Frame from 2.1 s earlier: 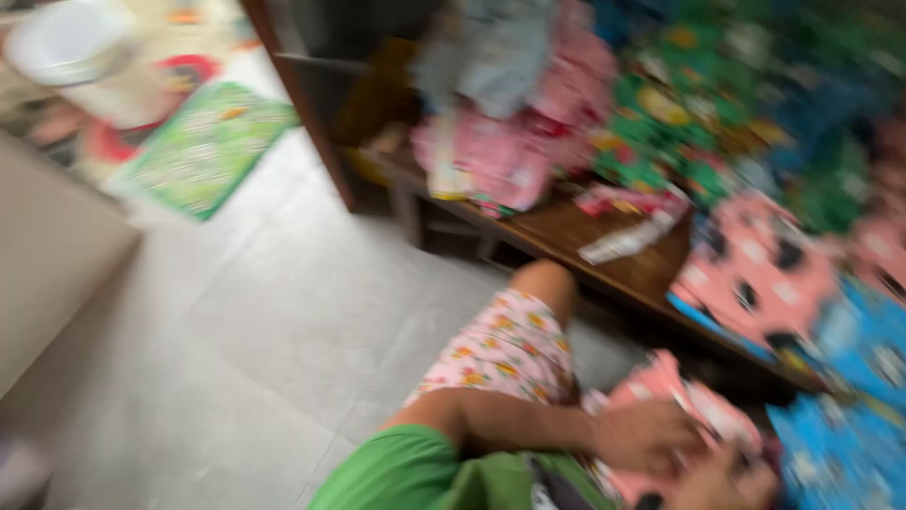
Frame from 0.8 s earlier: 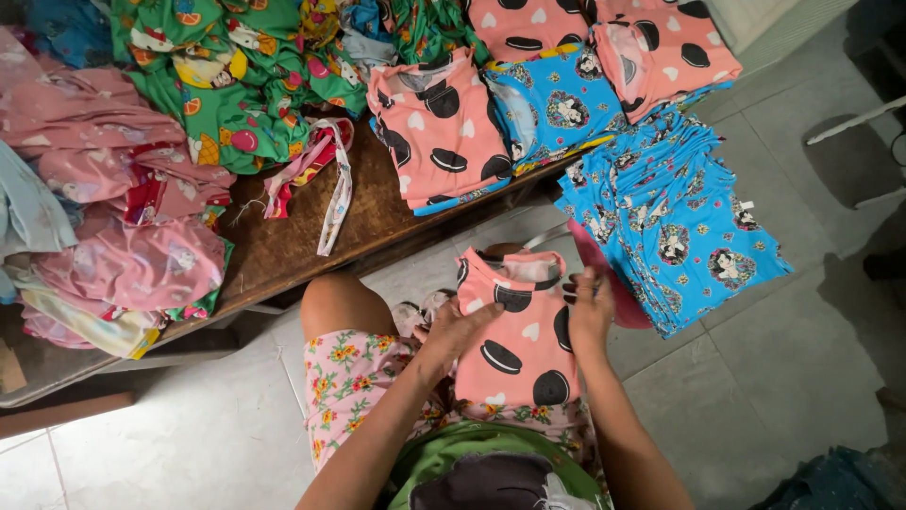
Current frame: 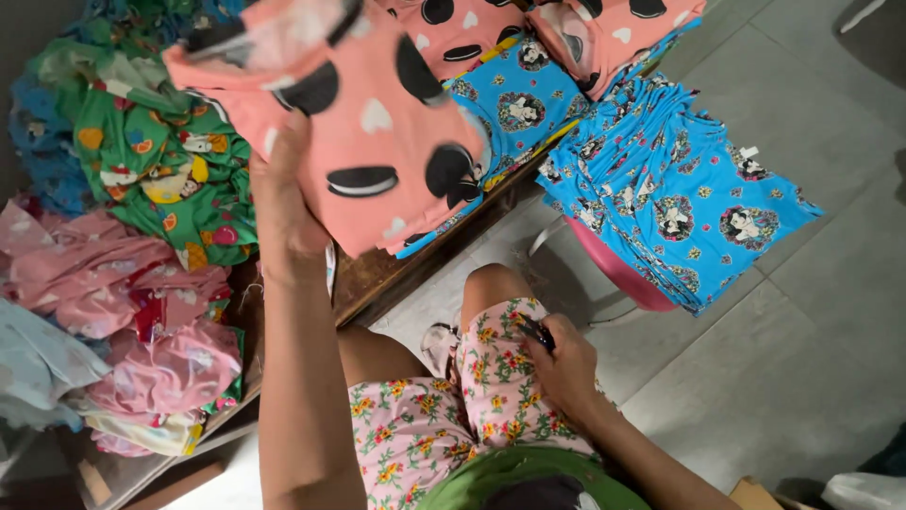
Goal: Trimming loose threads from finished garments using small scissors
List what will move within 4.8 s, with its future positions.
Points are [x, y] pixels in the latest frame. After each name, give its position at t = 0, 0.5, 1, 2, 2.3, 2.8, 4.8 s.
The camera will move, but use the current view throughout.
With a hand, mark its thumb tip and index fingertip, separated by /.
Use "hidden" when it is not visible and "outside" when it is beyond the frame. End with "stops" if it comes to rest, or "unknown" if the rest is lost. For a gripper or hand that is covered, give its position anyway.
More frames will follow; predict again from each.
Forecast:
folded pink cookie-print shirt: [354, 127] [396, 159] stops
small dark thread scissors: [537, 333] [533, 330] [532, 327] [523, 324] [521, 332] [517, 341] hidden
left hand: [303, 88]/[287, 88] [362, 148]/[339, 137] [365, 159]/[364, 156] [432, 127]/[404, 101] [437, 152]/[397, 117] [379, 298]/[385, 284] outside
right hand: [528, 335]/[542, 330] [528, 337]/[543, 338] [525, 333]/[539, 332] [513, 326]/[525, 321] [508, 337]/[521, 333] [501, 340]/[515, 343] unknown

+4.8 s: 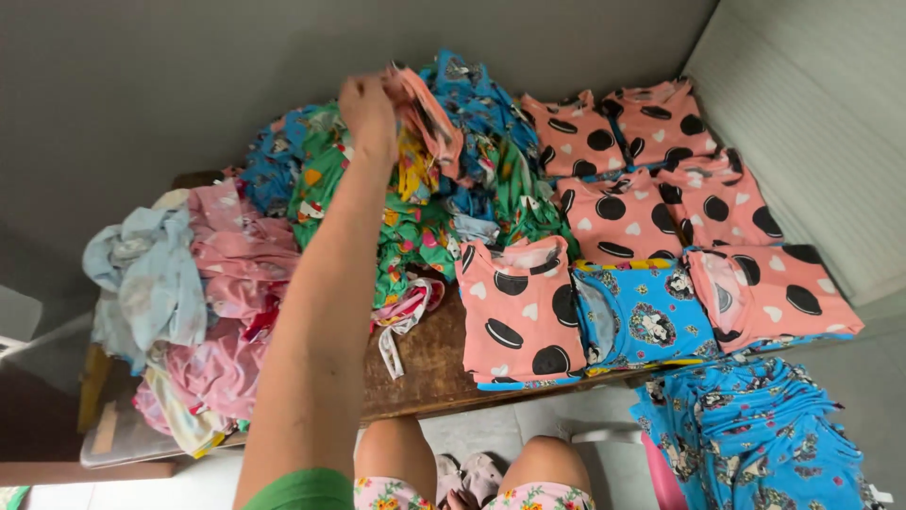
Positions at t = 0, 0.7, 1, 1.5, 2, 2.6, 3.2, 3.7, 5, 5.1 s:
loose pink cookie-print shirt: [428, 120] hidden outside outside outside outside outside outside outside outside
small dark thread scissors: hidden outside outside outside [442, 506] outside outside outside outside outside

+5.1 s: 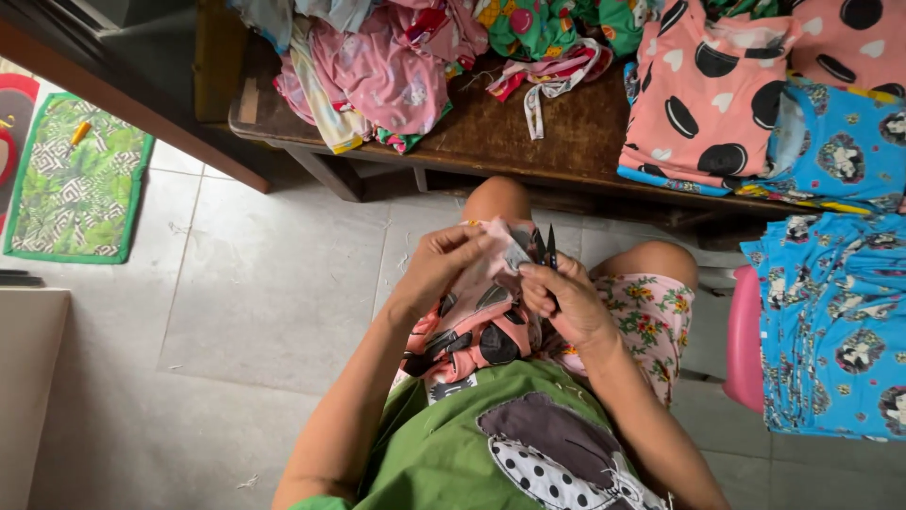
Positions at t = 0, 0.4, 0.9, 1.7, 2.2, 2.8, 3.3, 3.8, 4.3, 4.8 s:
loose pink cookie-print shirt: [478, 309] [501, 327] [512, 322] [532, 355] [523, 290] [488, 280] [482, 280] stops
small dark thread scissors: [546, 255] [556, 287] [554, 283] [665, 285] [666, 313] [582, 311] [535, 310] [519, 318] [523, 325] [511, 322]
left hand: [490, 238]/[491, 243] [532, 264]/[539, 266] [541, 274]/[550, 278] [604, 298]/[622, 275] [414, 212]/[440, 204] [437, 273]/[449, 254] [488, 310]/[488, 305] [488, 317]/[482, 305] stops
right hand: [522, 268]/[540, 282] [529, 289]/[542, 284] [531, 286]/[531, 273] [608, 296]/[616, 280] [665, 310]/[671, 289] [524, 328]/[521, 323] [536, 321]/[528, 328] [509, 331]/[519, 320] [508, 335]/[521, 321] [501, 332]/[512, 320]

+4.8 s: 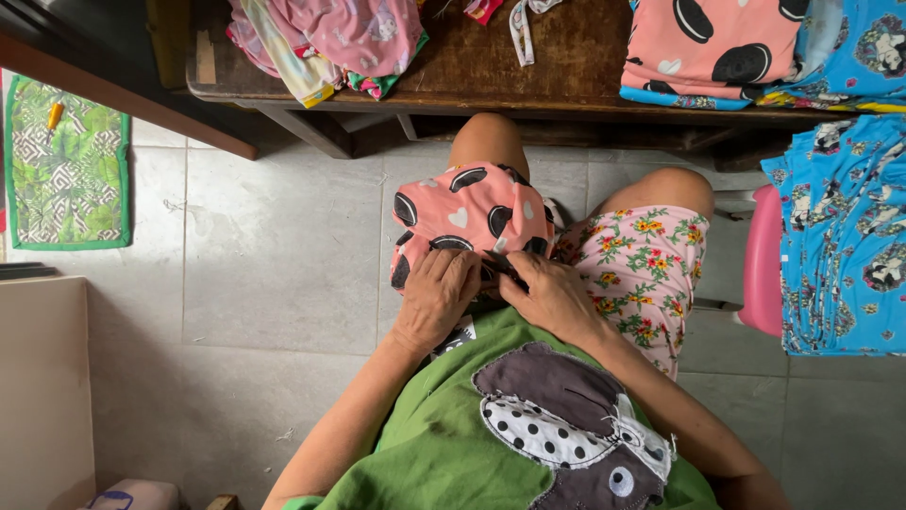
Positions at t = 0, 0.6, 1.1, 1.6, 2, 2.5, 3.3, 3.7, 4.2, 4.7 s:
loose pink cookie-print shirt: [471, 221] [472, 220] [466, 229] [485, 236] [567, 250] [583, 220] [462, 215] [452, 223] [462, 221] [446, 198]
small dark thread scissors: [507, 268] [516, 261] [572, 230] [612, 223] outside outside [469, 260] [495, 267] [514, 260] [516, 246]
left hand: [477, 265]/[473, 260] [451, 258]/[448, 249] [408, 213]/[418, 194] [457, 204]/[467, 185] [351, 179]/[371, 153] [362, 201]/[376, 177] [420, 275]/[409, 270] [456, 281]/[436, 271] [448, 273]/[441, 270] [349, 151]/[334, 139]
right hand: [497, 279]/[508, 265] [488, 279]/[516, 261] [538, 236]/[546, 232] [570, 219]/[578, 215] [867, 267]/[866, 271] [876, 190]/[882, 197] [446, 269]/[441, 253] [469, 247]/[485, 249] [492, 245]/[500, 245] [489, 248]/[505, 230]

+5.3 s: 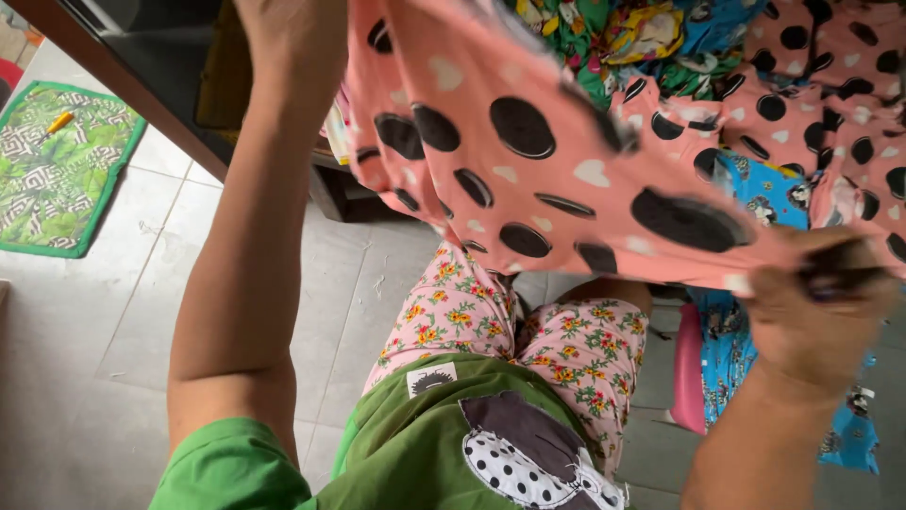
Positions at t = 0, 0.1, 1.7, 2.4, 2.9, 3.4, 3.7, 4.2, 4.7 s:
loose pink cookie-print shirt: [531, 163] [588, 162] [786, 333] [594, 304] [612, 301] [615, 288] [541, 305] [525, 290] [520, 282]
small dark thread scissors: [838, 272] outside hidden [648, 307] [638, 314] [689, 362] [711, 383] [498, 305] [500, 299]
left hand: outside/[392, 18] outside/[524, 22] [613, 269]/[616, 266] [567, 270]/[563, 268] [587, 295]/[585, 297] [497, 155]/[481, 142] [459, 292]/[461, 275] [453, 313]/[455, 315] [456, 312]/[459, 315]
right hand: [739, 271]/[769, 254] [853, 232]/[866, 227] outside [618, 305]/[622, 320] [611, 306]/[602, 309] [887, 433]/[905, 471] [699, 373]/[700, 368] [473, 308]/[474, 305] [479, 302]/[480, 305]

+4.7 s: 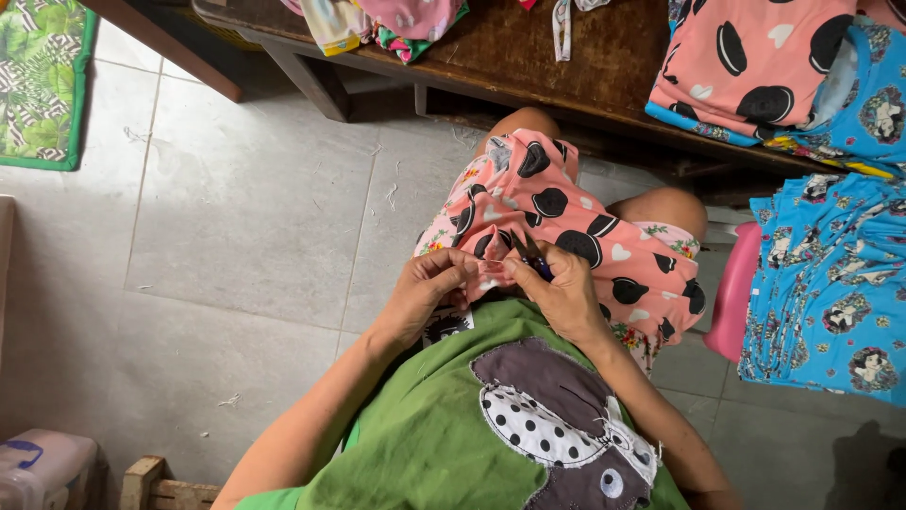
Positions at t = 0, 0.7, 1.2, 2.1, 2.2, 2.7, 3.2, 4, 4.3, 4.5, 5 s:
loose pink cookie-print shirt: [559, 234] [568, 234] [573, 231] [572, 231] [572, 231] [575, 230] stops
small dark thread scissors: [532, 256] [532, 260] [528, 275] [548, 263] [537, 263] [523, 261] [541, 266] [586, 257] [584, 274] [589, 269] [560, 274]
left hand: [477, 269]/[480, 271] [503, 277]/[500, 271] [503, 267]/[508, 269] [497, 255]/[503, 253] [488, 249]/[495, 247] [504, 256]/[509, 254] [514, 265]/[521, 250] [522, 256]/[529, 265] [538, 257]/[545, 263] [526, 253]/[533, 257] [520, 246]/[528, 247]
right hand: [505, 261]/[507, 263] [527, 275]/[530, 279] [516, 285]/[517, 282] [517, 270]/[531, 270] [523, 274]/[528, 289] [517, 269]/[531, 288] [520, 266]/[530, 271] [546, 258]/[554, 237] [542, 265]/[544, 254] [551, 260]/[555, 258] [549, 284]/[552, 283]

